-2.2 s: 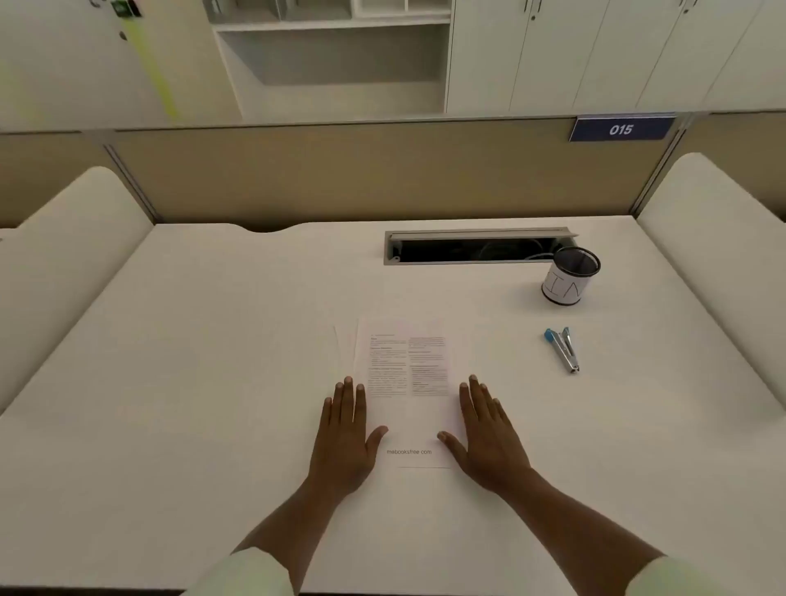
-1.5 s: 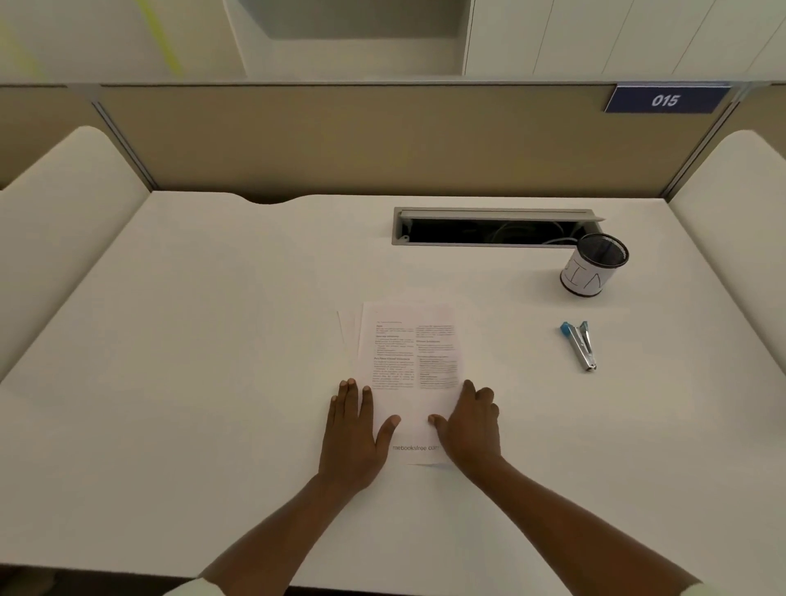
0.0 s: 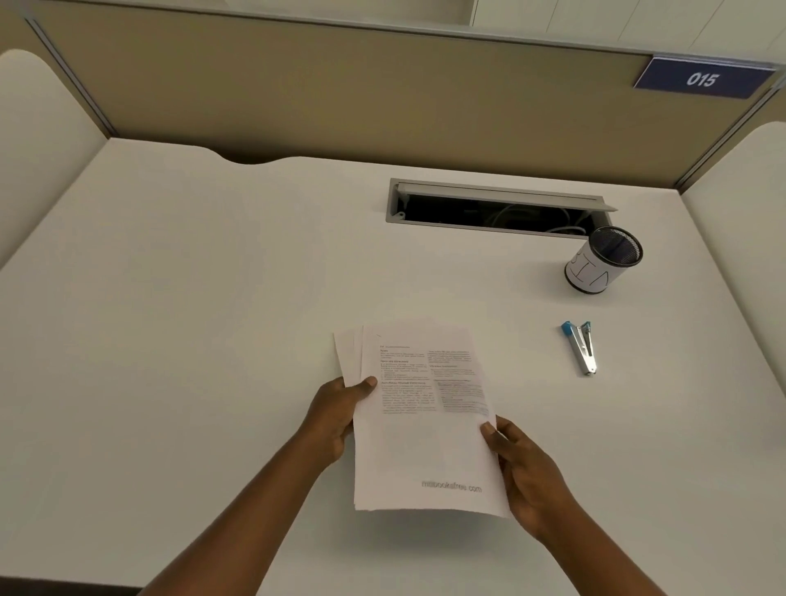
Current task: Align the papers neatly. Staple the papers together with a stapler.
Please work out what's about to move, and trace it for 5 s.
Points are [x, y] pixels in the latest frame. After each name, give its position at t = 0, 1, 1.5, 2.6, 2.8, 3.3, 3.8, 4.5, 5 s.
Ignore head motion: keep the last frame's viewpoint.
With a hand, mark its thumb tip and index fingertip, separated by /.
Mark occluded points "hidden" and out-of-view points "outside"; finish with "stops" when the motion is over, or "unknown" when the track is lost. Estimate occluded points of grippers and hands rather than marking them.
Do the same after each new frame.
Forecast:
stack of printed papers: [422, 415] [467, 407] [476, 403] [432, 459] [432, 459] [435, 461] [437, 470] [438, 465] [432, 443]
silver and blue stapler: [582, 348] [582, 348] hidden [579, 339] [578, 337] [526, 340] [478, 373] [464, 381] [469, 372]
left hand: [376, 382]/[376, 379] [433, 378]/[418, 334] [422, 306]/[423, 300] [406, 362]/[399, 362] [405, 362]/[400, 363] [407, 366]/[400, 366] [407, 376]/[398, 376] [415, 374]/[414, 371] [428, 359]/[423, 357]
right hand: [479, 428]/[471, 419] [471, 355]/[455, 346] [507, 316]/[488, 306] [562, 346]/[601, 337] [564, 344]/[588, 338] [523, 334]/[527, 323] [488, 364]/[467, 369] [453, 387]/[457, 366] [460, 381]/[461, 363]

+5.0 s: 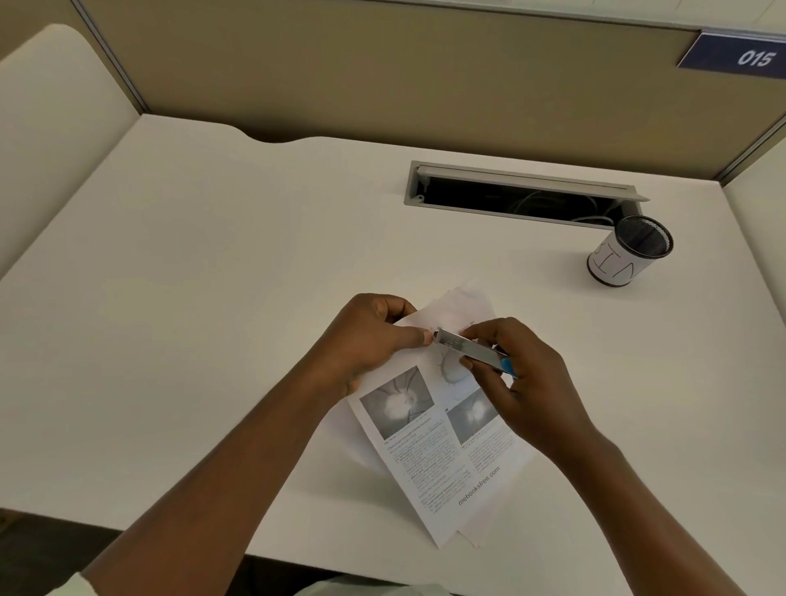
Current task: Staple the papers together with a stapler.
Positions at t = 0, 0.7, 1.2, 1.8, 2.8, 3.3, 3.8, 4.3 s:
stack of printed papers: [432, 420] [416, 433] [420, 428] [435, 414] [429, 434] [428, 438] [427, 440] [418, 450]
silver and blue stapler: [474, 351] [483, 344] [479, 345] [504, 341] [498, 347] [517, 335] [490, 367] [480, 370]
left hand: [433, 336]/[428, 335] [442, 340]/[438, 337] [442, 331]/[438, 326] [450, 329]/[453, 330] [452, 336]/[453, 334] [443, 347]/[439, 353] [436, 331]/[441, 349] [435, 332]/[433, 352]
right hand: [465, 361]/[466, 343] [478, 353]/[473, 338] [467, 351]/[471, 341] [489, 351]/[491, 325] [482, 357]/[482, 343] [502, 341]/[496, 330] [484, 377]/[476, 351] [473, 378]/[463, 360]

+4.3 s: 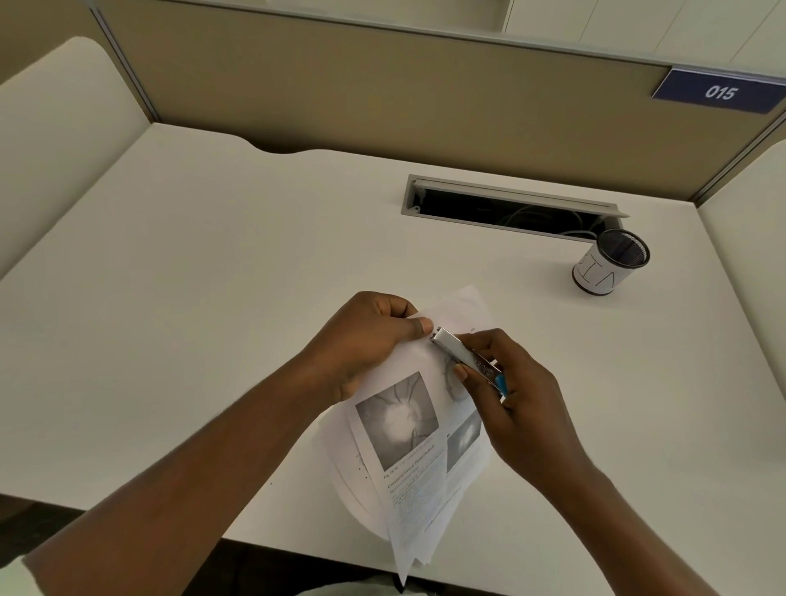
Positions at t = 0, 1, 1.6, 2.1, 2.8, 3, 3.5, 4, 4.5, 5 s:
stack of printed papers: [411, 430] [419, 420] [412, 420] [418, 413] [424, 425] [421, 412] [428, 406] [446, 394] [457, 373] [442, 377]
silver and blue stapler: [470, 360] [475, 354] [469, 345] [456, 364] [458, 359] [462, 365] [503, 344] [505, 340] [513, 337] [499, 337]
left hand: [429, 321]/[427, 340] [438, 318]/[426, 336] [434, 325]/[424, 326] [435, 313]/[424, 319] [442, 328]/[433, 336] [440, 313]/[434, 324] [435, 309]/[434, 318] [437, 308]/[430, 315] [445, 288]/[434, 294] [445, 301]/[439, 313]
right hand: [463, 363]/[455, 346] [468, 362]/[464, 342] [470, 355]/[457, 327] [471, 364]/[453, 343] [475, 359]/[458, 341] [469, 369]/[458, 345] [492, 354]/[486, 332] [497, 351]/[492, 324] [503, 348]/[495, 322] [486, 353]/[482, 320]

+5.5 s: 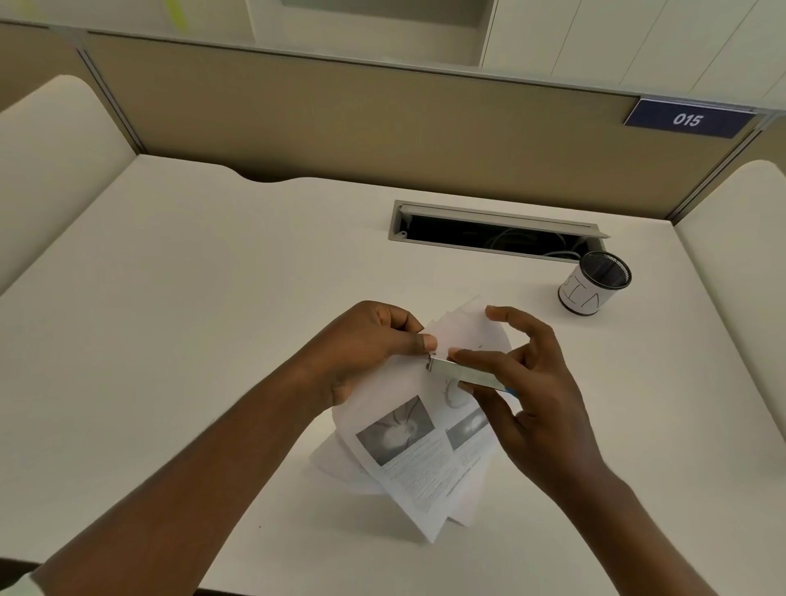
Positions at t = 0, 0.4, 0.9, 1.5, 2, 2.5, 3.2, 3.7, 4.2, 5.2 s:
stack of printed papers: [418, 424] [408, 442] [430, 443] [430, 439] [431, 438] [420, 444] [423, 443] [441, 408] [455, 384] [448, 358]
silver and blue stapler: [470, 375] [455, 402] [482, 380] [486, 366] [493, 365] [487, 365] [499, 337] [506, 356] [511, 367] [452, 434]
left hand: [437, 342]/[431, 354] [429, 344]/[421, 356] [429, 366]/[435, 363] [444, 374]/[411, 376] [444, 375]/[435, 377] [444, 367]/[430, 370] [438, 374]/[426, 381] [422, 351]/[404, 359] [419, 333]/[414, 343] [396, 353]/[403, 344]
right hand: [468, 383]/[455, 351] [461, 408]/[439, 388] [474, 386]/[464, 359] [475, 372]/[464, 354] [483, 352]/[469, 352] [476, 370]/[465, 353] [502, 327]/[481, 327] [502, 352]/[482, 343] [503, 373]/[484, 355] [449, 439]/[442, 414]

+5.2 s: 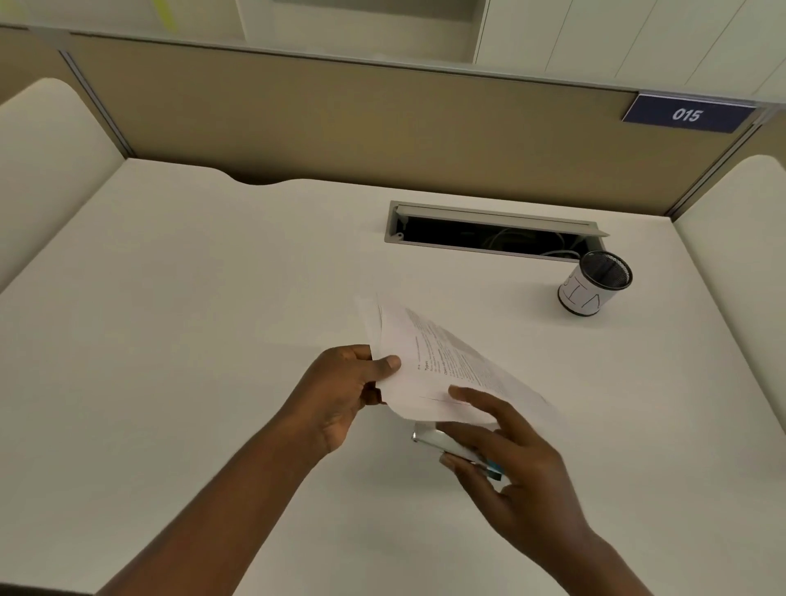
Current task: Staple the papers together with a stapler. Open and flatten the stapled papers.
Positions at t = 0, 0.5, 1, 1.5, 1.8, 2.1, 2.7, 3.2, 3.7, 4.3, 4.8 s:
stack of printed papers: [448, 369] [444, 375] [434, 365] [429, 373] [431, 378] [430, 387] [422, 385] [423, 383] [426, 412] [444, 413] [441, 412]
silver and blue stapler: [454, 449] [459, 399] [459, 408] [465, 416] [462, 425] [458, 435] [456, 432] [455, 434] [488, 417] [561, 370] [565, 372]
left hand: [394, 363]/[402, 354] [398, 367]/[405, 354] [406, 372]/[415, 366] [414, 381]/[421, 375] [414, 381]/[419, 385] [412, 387]/[420, 393] [407, 397]/[415, 383] [404, 399]/[406, 398] [395, 398]/[395, 397] stops
right hand: [451, 454]/[443, 428] [448, 403]/[446, 379] [451, 411]/[450, 383] [454, 420]/[455, 393] [450, 430]/[453, 401] [443, 438]/[447, 412] [446, 430]/[446, 404] [447, 426]/[437, 408] [501, 412]/[478, 395] [561, 392]/[571, 375] [469, 356]/[472, 367]

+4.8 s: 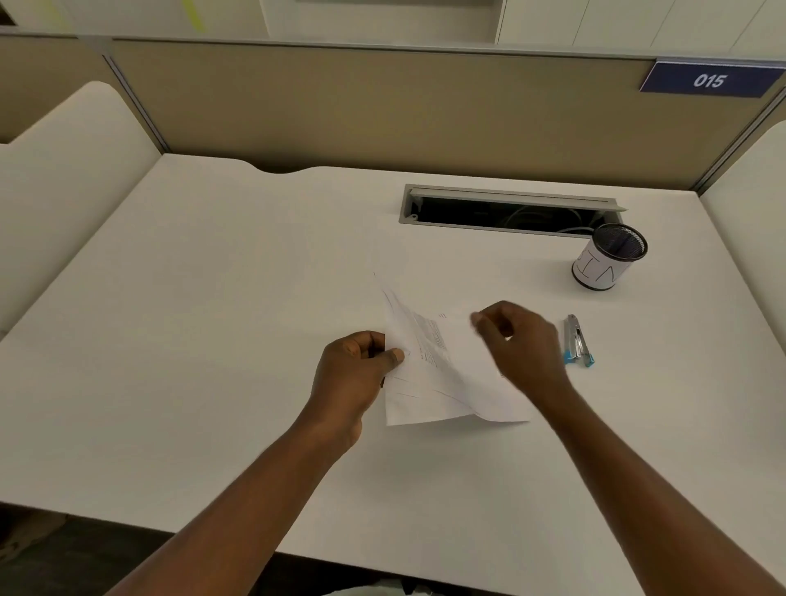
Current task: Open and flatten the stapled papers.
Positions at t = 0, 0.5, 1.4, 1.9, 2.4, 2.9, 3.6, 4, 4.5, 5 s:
stack of printed papers: [445, 366] [446, 337] [442, 363] [445, 363] [453, 363] [456, 366] [446, 355] [419, 327] [417, 317] [421, 294]
left hand: [400, 354]/[401, 350] [407, 351]/[408, 365] [381, 369]/[381, 379] [363, 361]/[360, 358] [370, 355]/[366, 349] [371, 355]/[370, 349] [371, 300]/[375, 305] [334, 250]/[344, 266] [363, 308]/[371, 308] [362, 306]/[363, 298]
right hand: [474, 317]/[477, 329] [418, 352]/[417, 371] [446, 376]/[447, 384] [468, 368]/[465, 374] [578, 260]/[573, 267] [632, 241]/[632, 246] [483, 295]/[492, 256] [459, 307]/[452, 303] [465, 300]/[457, 292] [469, 312]/[466, 283]

